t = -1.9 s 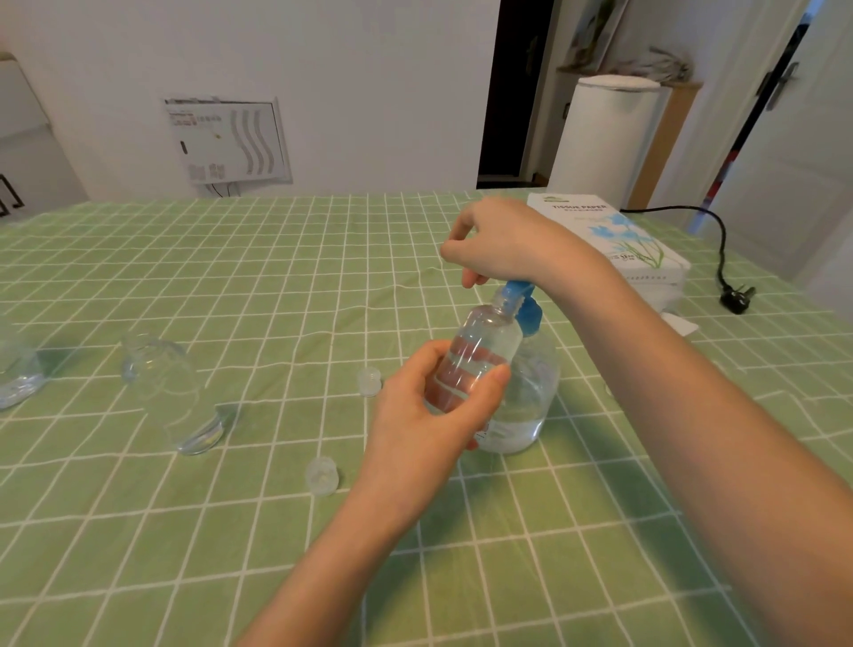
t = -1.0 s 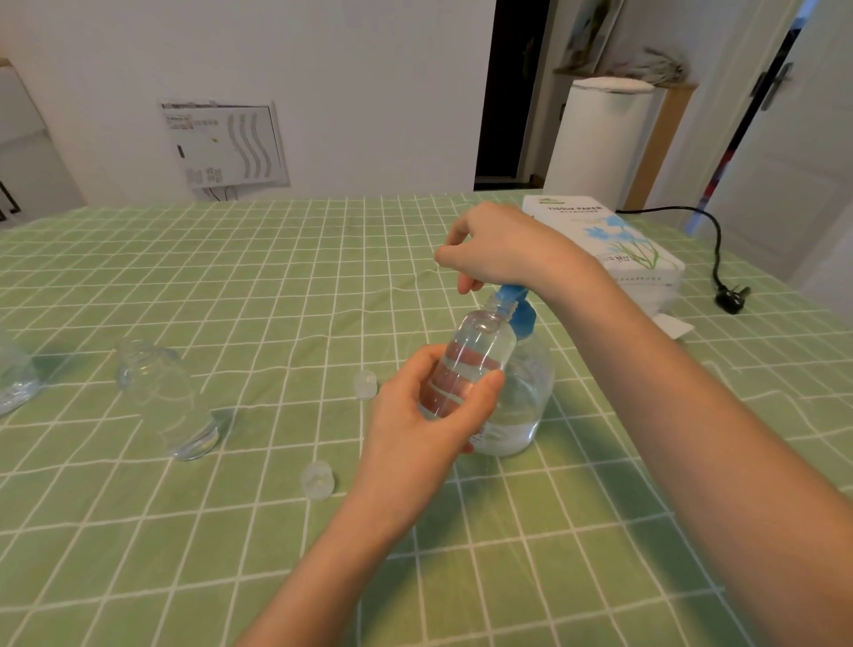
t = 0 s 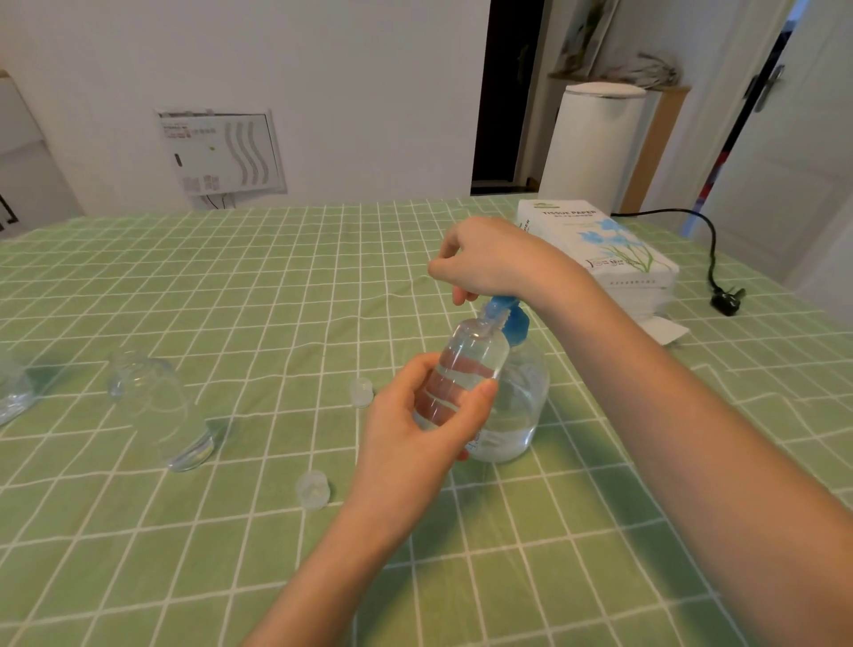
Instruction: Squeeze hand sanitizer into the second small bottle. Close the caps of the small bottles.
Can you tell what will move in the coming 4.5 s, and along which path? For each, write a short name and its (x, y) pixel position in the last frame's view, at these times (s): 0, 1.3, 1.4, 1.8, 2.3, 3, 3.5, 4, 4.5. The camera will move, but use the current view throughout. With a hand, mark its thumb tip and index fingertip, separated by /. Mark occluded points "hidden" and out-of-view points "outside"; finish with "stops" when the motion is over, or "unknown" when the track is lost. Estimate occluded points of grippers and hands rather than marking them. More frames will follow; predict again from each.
small clear plastic bottle: (461, 368) (456, 369) (456, 370) (455, 376) (451, 384) (205, 542) (165, 590) (198, 592) (216, 591)
small translucent bottle cap: (313, 490) (313, 490) (313, 490) (313, 490) (313, 490) (313, 490) (317, 484) (278, 455) (233, 476)
left hand: (495, 382)/(488, 376) (499, 386)/(477, 360) (493, 389)/(472, 357) (496, 394)/(462, 353) (487, 395)/(467, 345) (238, 549)/(243, 461) (199, 618)/(205, 523) (233, 608)/(232, 509) (244, 622)/(244, 508)
right hand: (435, 263)/(441, 273) (438, 248)/(433, 261) (437, 246)/(428, 261) (446, 248)/(439, 261) (468, 242)/(455, 259) (320, 430)/(320, 395) (291, 509)/(312, 454) (260, 486)/(233, 432) (230, 504)/(191, 454)

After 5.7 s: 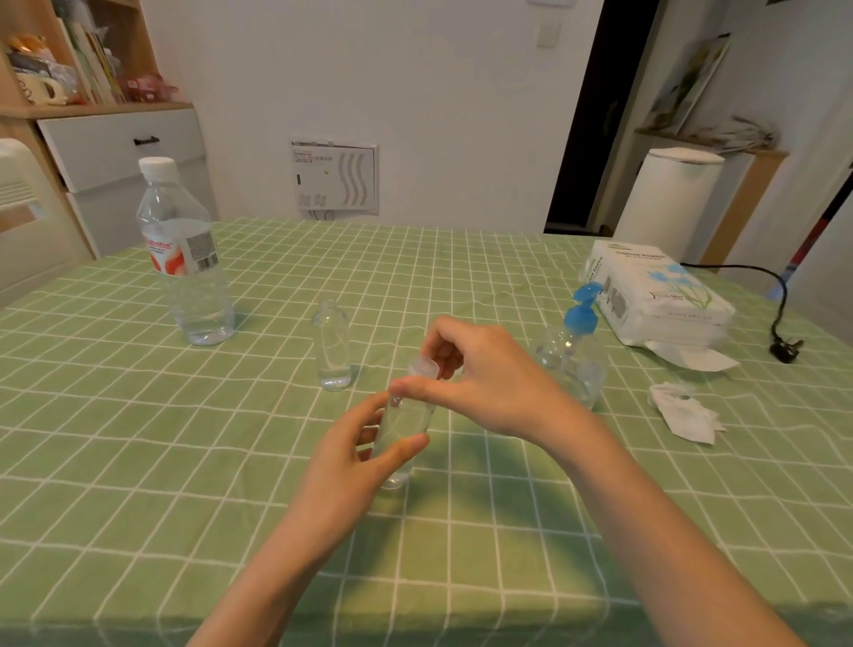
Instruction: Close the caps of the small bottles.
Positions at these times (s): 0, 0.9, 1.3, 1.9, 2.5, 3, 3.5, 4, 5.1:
small clear plastic bottle: (405, 428) (405, 425) (409, 424) (405, 418) (392, 376) (391, 373) stops
small clear plastic bottle: (332, 345) (332, 345) (332, 345) (332, 345) (332, 345) (332, 345) (332, 345) (334, 342) (365, 475)
small translucent bottle cap: (422, 370) (420, 365) (423, 362) (420, 358) (394, 330) stops
small translucent bottle cap: (455, 364) (455, 364) (455, 364) (455, 364) (455, 364) (455, 364) (458, 362) (459, 387) (425, 409)
left hand: (428, 443)/(412, 391) (429, 435)/(419, 391) (433, 435)/(422, 388) (431, 428)/(413, 382) (414, 384)/(403, 354) (418, 397)/(390, 362) (330, 390)/(319, 368) (361, 349)/(337, 332) (411, 499)/(398, 447)
right hand: (384, 388)/(411, 365) (394, 380)/(393, 346) (398, 381)/(395, 353) (392, 372)/(397, 366) (432, 383)/(442, 351) (445, 380)/(462, 352) (443, 366)/(457, 362) (443, 391)/(451, 376) (412, 429)/(413, 397)

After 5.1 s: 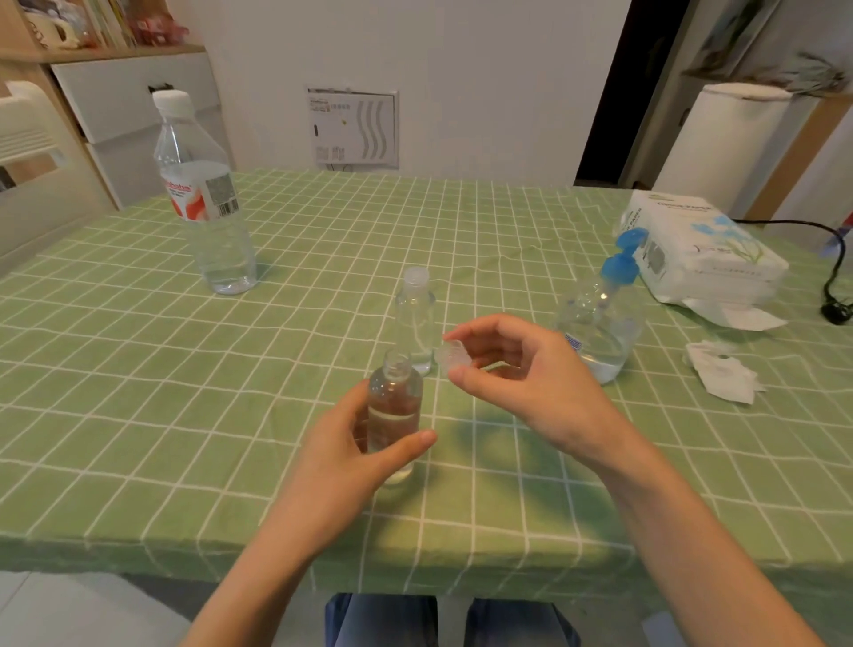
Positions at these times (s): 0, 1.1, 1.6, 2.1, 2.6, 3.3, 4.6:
small clear plastic bottle: (393, 418) (410, 415) (412, 410) (411, 410) (411, 410) (409, 410) (388, 389)
small translucent bottle cap: (453, 356) (427, 347) (424, 340) (422, 342) (418, 341) (417, 343) (383, 324)
left hand: (439, 443)/(425, 393) (454, 443)/(440, 389) (455, 442)/(438, 390) (452, 441)/(440, 384) (455, 436)/(443, 375) (454, 438)/(441, 379) (429, 412)/(416, 371)
right hand: (440, 375)/(441, 343) (422, 359)/(393, 330) (379, 370)/(431, 339) (382, 370)/(416, 345) (392, 369)/(416, 338) (393, 363)/(394, 337) (409, 320)/(420, 281)

